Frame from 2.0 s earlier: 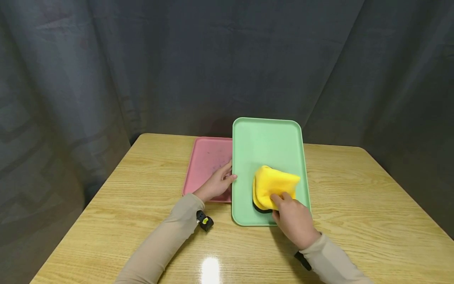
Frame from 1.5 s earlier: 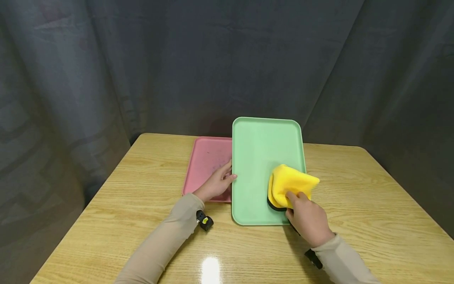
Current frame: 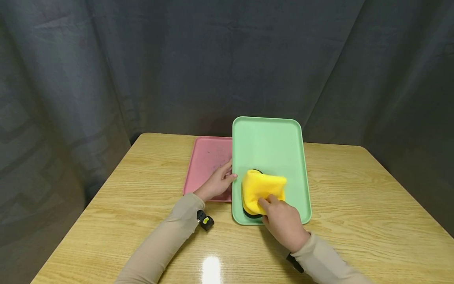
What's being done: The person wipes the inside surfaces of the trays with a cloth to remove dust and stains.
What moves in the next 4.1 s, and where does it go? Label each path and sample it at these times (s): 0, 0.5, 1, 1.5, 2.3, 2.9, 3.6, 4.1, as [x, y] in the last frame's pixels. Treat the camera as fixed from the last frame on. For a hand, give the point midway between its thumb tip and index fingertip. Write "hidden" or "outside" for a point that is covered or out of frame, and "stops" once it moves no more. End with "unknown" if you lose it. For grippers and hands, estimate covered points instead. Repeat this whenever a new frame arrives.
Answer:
yellow cleaning cloth: [262, 192] [251, 197] [253, 201] [265, 202] [287, 198] [296, 192] [275, 193] [251, 198]
right hand: [267, 214] [258, 218] [262, 219] [276, 220] [296, 216] [298, 210] [281, 213] [258, 218]

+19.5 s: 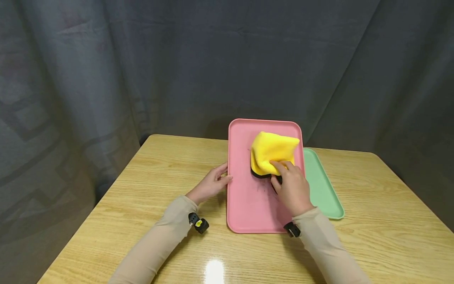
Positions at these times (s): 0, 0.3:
yellow cleaning cloth: [272, 153] [282, 154]
right hand: [275, 170] [284, 170]

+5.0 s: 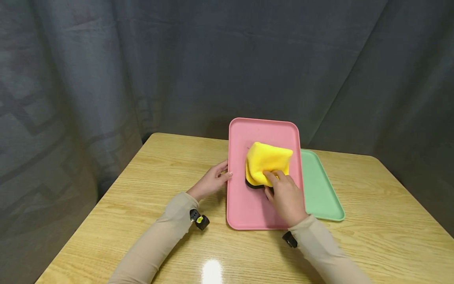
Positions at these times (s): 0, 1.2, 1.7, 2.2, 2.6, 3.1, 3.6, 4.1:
yellow cleaning cloth: [267, 163] [253, 168] [268, 168] [285, 167] [284, 167] [270, 168] [255, 173] [250, 175]
right hand: [268, 182] [256, 185] [270, 186] [287, 185] [284, 185] [271, 187] [257, 191] [250, 194]

